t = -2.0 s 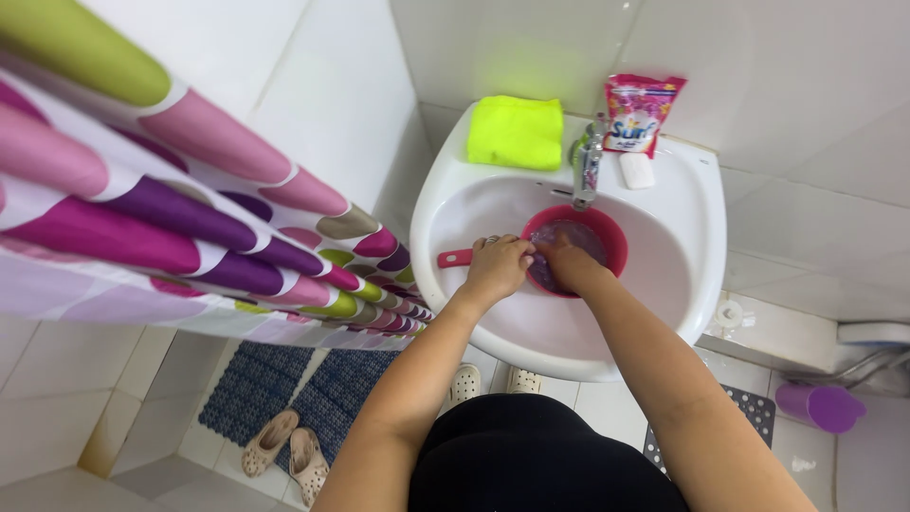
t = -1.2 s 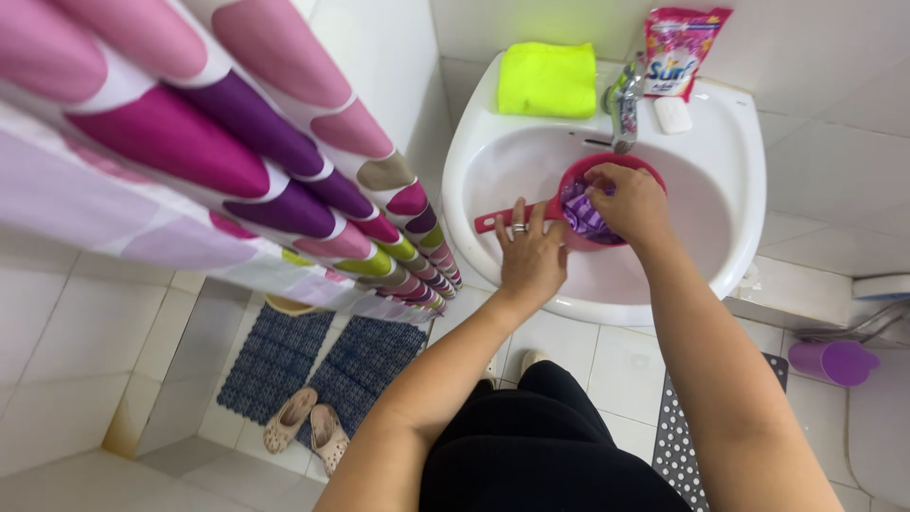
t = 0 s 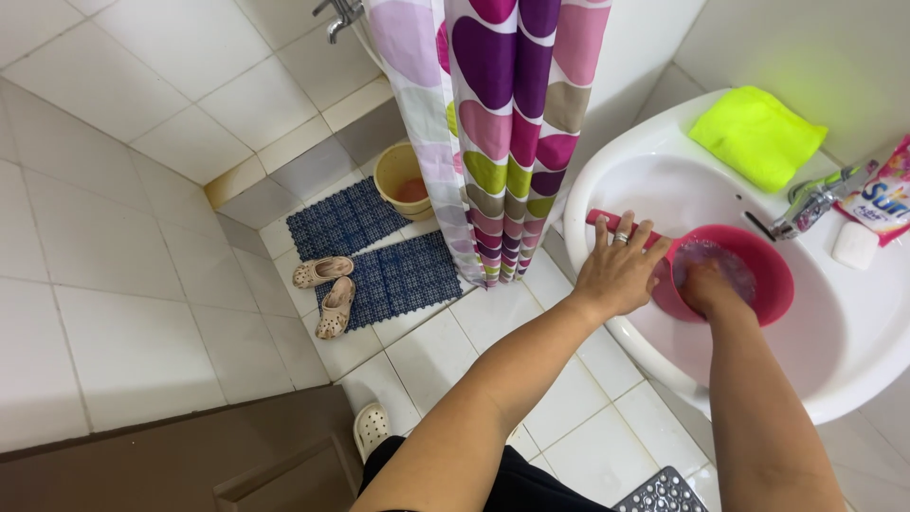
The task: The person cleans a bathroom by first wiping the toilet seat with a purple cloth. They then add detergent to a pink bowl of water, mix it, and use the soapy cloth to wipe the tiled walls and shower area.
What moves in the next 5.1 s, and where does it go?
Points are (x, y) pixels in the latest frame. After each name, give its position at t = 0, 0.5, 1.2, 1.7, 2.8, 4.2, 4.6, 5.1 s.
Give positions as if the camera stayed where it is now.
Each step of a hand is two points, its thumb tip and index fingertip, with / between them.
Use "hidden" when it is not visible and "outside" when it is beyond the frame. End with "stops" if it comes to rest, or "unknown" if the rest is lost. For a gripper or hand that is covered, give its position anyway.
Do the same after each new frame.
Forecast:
pink plastic dipper with handle: (729, 274) (734, 278) (738, 284) (742, 288) (746, 286) (207, 244) (147, 235) (90, 262)
purple cloth: (692, 266) (700, 279) (681, 281) (708, 276) (690, 274) (152, 230) (191, 263) (103, 258)
left hand: (652, 280)/(667, 238) (661, 272)/(670, 236) (656, 284)/(672, 239) (658, 289)/(675, 245) (676, 303)/(662, 274) (230, 291)/(235, 296) (182, 283)/(191, 290) (145, 281)/(159, 291)
right hand: (683, 281)/(681, 265) (681, 258)/(715, 240) (690, 293)/(677, 277) (706, 286)/(734, 248) (681, 287)/(696, 273) (154, 200)/(138, 200) (178, 279)/(182, 256) (96, 267)/(86, 255)

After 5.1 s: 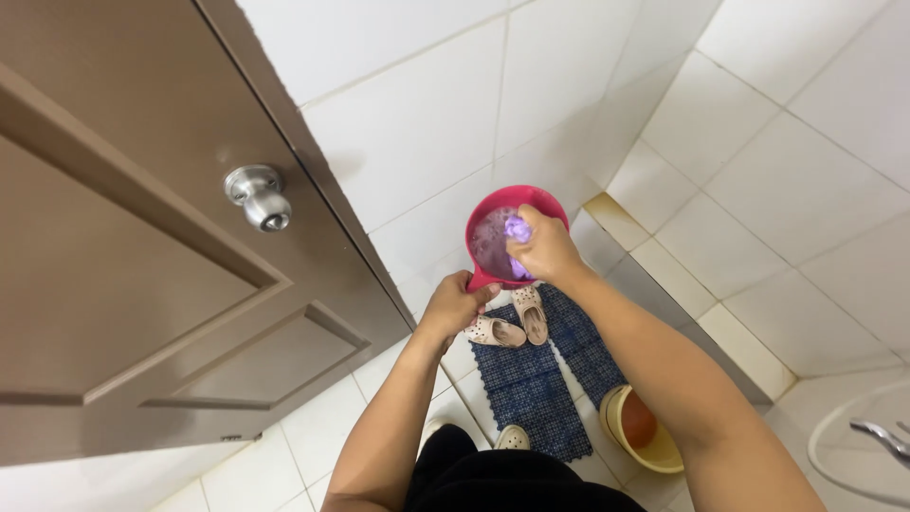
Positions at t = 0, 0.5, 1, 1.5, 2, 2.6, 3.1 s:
pink plastic dipper with handle: (513, 236) (469, 216) (438, 209) (446, 210) (469, 189) (434, 227) (446, 223)
purple cloth: (519, 242) (465, 107) (396, 75) outside outside (366, 112) hidden
left hand: (499, 286)/(490, 292) (454, 265)/(448, 275) (423, 259)/(417, 270) (444, 262)/(441, 273) (479, 240)/(478, 253) (453, 274)/(453, 287) (458, 277)/(458, 287)
right hand: (510, 239)/(520, 227) (469, 41)/(491, 51) (379, 115)/(377, 56) unknown

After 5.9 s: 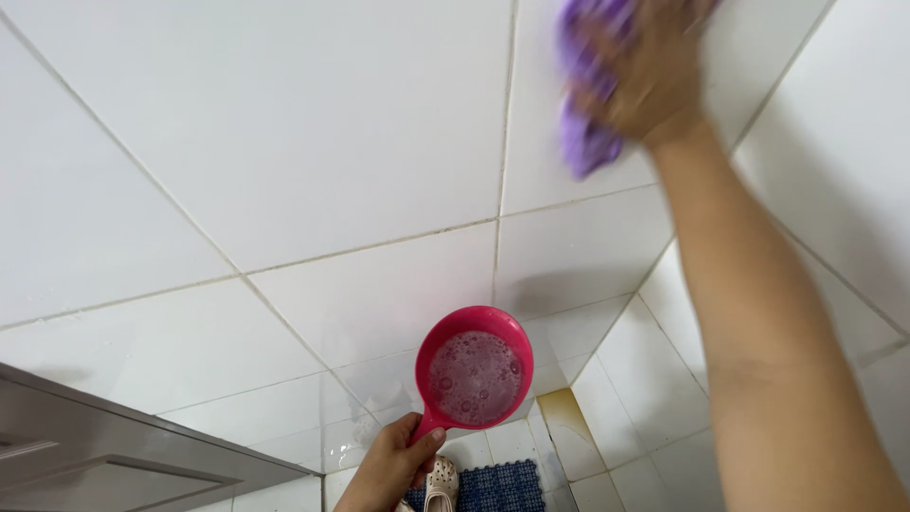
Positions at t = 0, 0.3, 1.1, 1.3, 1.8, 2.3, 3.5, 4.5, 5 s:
pink plastic dipper with handle: (473, 368) (502, 349) (489, 371) (484, 388) (476, 392) (467, 417) (462, 425) (342, 483) (301, 502)
purple cloth: (597, 78) (640, 10) (665, 176) (516, 137) (679, 129) (575, 148) (602, 303) (407, 238) (373, 360)
left hand: (443, 430)/(440, 443) (471, 406)/(468, 420) (462, 427)/(462, 437) (459, 440)/(459, 449) (449, 450)/(455, 460) (444, 470)/(447, 479) (447, 481)/(442, 499) outside outside
right hand: (548, 131)/(547, 73) (539, 28)/outside (628, 172)/(678, 151) (462, 196)/(486, 143) (629, 145)/(662, 126) (559, 150)/(610, 127) (645, 276)/(652, 286) (365, 267)/(394, 245) (373, 370)/(336, 381)

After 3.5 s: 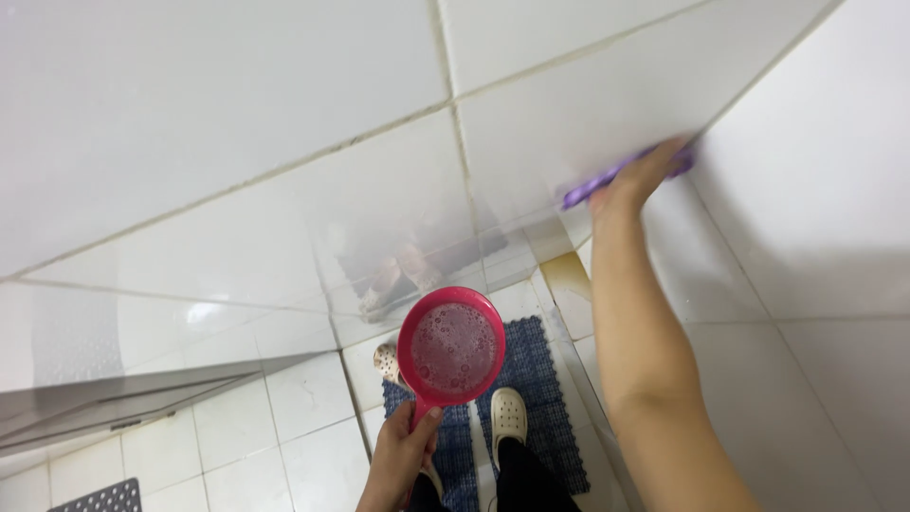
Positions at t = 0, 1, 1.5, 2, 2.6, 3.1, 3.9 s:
pink plastic dipper with handle: (451, 346) (332, 412) (294, 435) (256, 465) (249, 470) (270, 443) (368, 387)
purple cloth: (620, 174) (293, 158) (336, 284) outside (164, 333) (165, 269) (484, 206)
left hand: (438, 410)/(436, 425) (320, 475)/(325, 486) (292, 502)/outside outside outside (264, 507)/outside (352, 449)/(355, 461)
right hand: (687, 133)/(692, 140) (248, 208)/(273, 174) (339, 294)/(298, 313) outside (187, 337)/(140, 359) (168, 307)/(101, 289) (477, 200)/(539, 186)

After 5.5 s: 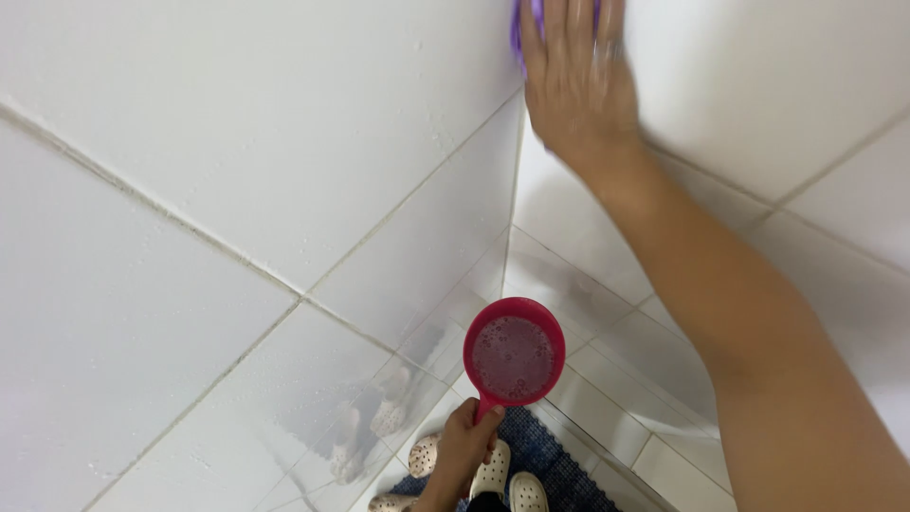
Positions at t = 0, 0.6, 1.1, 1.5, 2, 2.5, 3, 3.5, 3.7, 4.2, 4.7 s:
pink plastic dipper with handle: (513, 351) (511, 352) (548, 351) (580, 385) (674, 425) (683, 455) (742, 476) (746, 473) (776, 486) (791, 507) (837, 497)
purple cloth: (547, 20) (681, 96) (702, 223) (746, 277) outside outside outside outside outside outside hidden
left hand: (500, 403)/(495, 418) (486, 400)/(480, 414) (519, 398)/(510, 410) (550, 430)/(542, 440) (632, 468)/(615, 477) (645, 497)/(632, 503) outside outside outside outside (761, 492)/(730, 485)
right hand: (535, 86)/(532, 33) (657, 128)/(666, 62) (658, 235)/(669, 195) (713, 294)/(699, 253) (900, 214)/outside (905, 341)/outside (890, 399)/outside outside outside outside unknown

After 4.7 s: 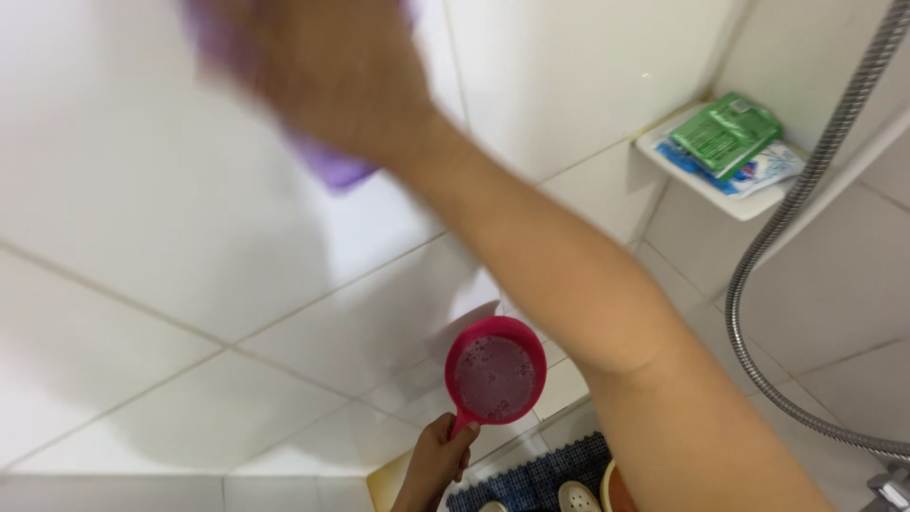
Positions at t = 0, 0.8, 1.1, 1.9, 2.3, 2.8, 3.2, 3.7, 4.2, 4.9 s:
pink plastic dipper with handle: (495, 371) (524, 376) (515, 372) (513, 385) (514, 387) (523, 399) (519, 394) (498, 418) (479, 416) (595, 369)
purple cloth: (320, 107) (588, 8) (622, 52) (625, 66) (530, 175) (603, 263) (627, 220) (568, 229) (556, 302) (571, 411)
left hand: (475, 421)/(468, 439) (497, 420)/(488, 436) (490, 419)/(485, 433) (492, 434)/(483, 452) (494, 435)/(486, 454) (503, 447)/(497, 462) (500, 444)/(492, 462) (475, 468)/(469, 484) (451, 460)/(451, 484) (562, 402)/(570, 438)
right hand: (228, 67)/outside outside (659, 0)/outside (693, 0)/(710, 7) (502, 174)/(591, 132) (631, 204)/(667, 205) (653, 194)/(682, 190) (566, 219)/(602, 227) (577, 286)/(572, 285) (630, 435)/(616, 455)

